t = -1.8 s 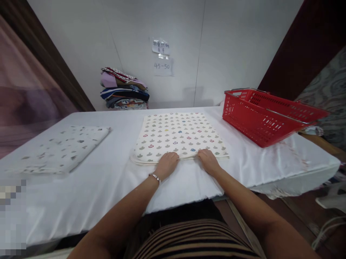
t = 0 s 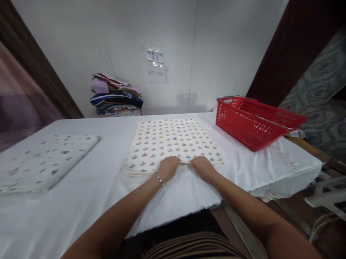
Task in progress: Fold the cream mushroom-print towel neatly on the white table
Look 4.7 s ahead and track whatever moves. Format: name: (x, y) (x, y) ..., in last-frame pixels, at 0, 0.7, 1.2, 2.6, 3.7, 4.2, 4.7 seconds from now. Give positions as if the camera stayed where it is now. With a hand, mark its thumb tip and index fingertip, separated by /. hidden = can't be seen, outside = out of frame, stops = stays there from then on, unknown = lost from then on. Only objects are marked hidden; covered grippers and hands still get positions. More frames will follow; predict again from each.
cream mushroom-print towel: (171, 142) (169, 142) (169, 141) (174, 142) (178, 146) (177, 145) (175, 149)
left hand: (178, 163)/(179, 163) (175, 163)/(180, 163) (175, 164)/(179, 163) (177, 171)/(180, 168) (157, 178)/(160, 175) (137, 178)/(133, 165) unknown
right hand: (193, 165)/(191, 164) (219, 157)/(217, 158) (222, 159)/(217, 158) (225, 166)/(218, 163) unknown

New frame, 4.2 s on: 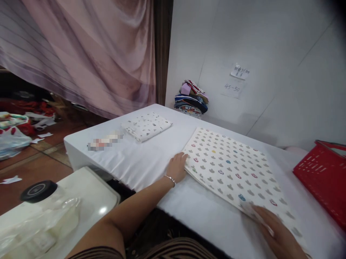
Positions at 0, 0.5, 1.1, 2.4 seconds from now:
right hand: (261, 227)/(253, 208) (189, 167)/(185, 163) (187, 165)/(186, 169) (183, 169)/(181, 169)

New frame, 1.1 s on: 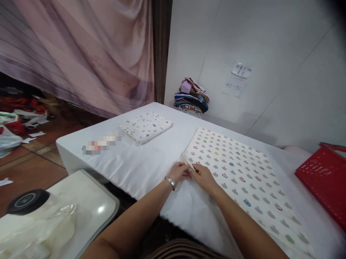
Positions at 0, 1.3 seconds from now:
left hand: (190, 166)/(187, 166) (183, 167)/(183, 168)

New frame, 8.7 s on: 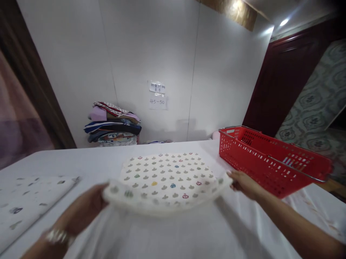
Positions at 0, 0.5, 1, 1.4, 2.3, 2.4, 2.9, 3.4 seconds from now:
cream mushroom-print towel: (169, 178) (165, 121) (165, 175) (172, 188) (169, 204) (169, 204) (164, 203) (163, 201)
right hand: (226, 172)/(229, 178) (223, 107)/(224, 111) (223, 183)/(227, 189) (239, 195)/(245, 201) outside outside outside outside

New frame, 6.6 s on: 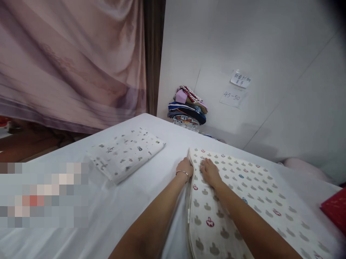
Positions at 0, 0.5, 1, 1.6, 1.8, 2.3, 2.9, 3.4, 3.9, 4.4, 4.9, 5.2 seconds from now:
cream mushroom-print towel: (244, 201) (250, 199) (248, 197) (247, 196) (247, 196) (246, 195) (250, 208) (262, 227) (266, 234) (266, 230) (263, 228) (263, 226)
left hand: (191, 165)/(188, 162) (191, 154)/(190, 151) (190, 150)/(189, 145) (190, 147)/(190, 148) (189, 147)/(189, 147) unknown
right hand: (201, 166)/(201, 161) (205, 158)/(206, 156) (201, 155)/(203, 151) (195, 153)/(194, 148) (195, 153)/(194, 148) (189, 156)/(188, 151) (188, 192)/(185, 181) outside/(197, 255) outside (196, 250)/(195, 258) (199, 245)/(194, 249) (197, 249)/(193, 248)

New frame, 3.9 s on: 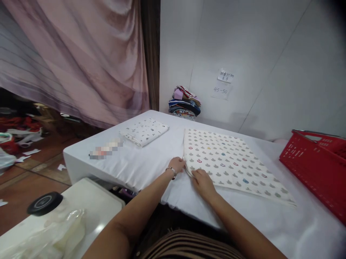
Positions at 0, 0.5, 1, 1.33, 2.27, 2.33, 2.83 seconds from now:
right hand: (194, 177)/(191, 176) (189, 168)/(189, 173) (191, 168)/(189, 171) (190, 168)/(188, 170) (189, 169)/(189, 171) (188, 170)/(188, 172) (190, 175)/(188, 173)

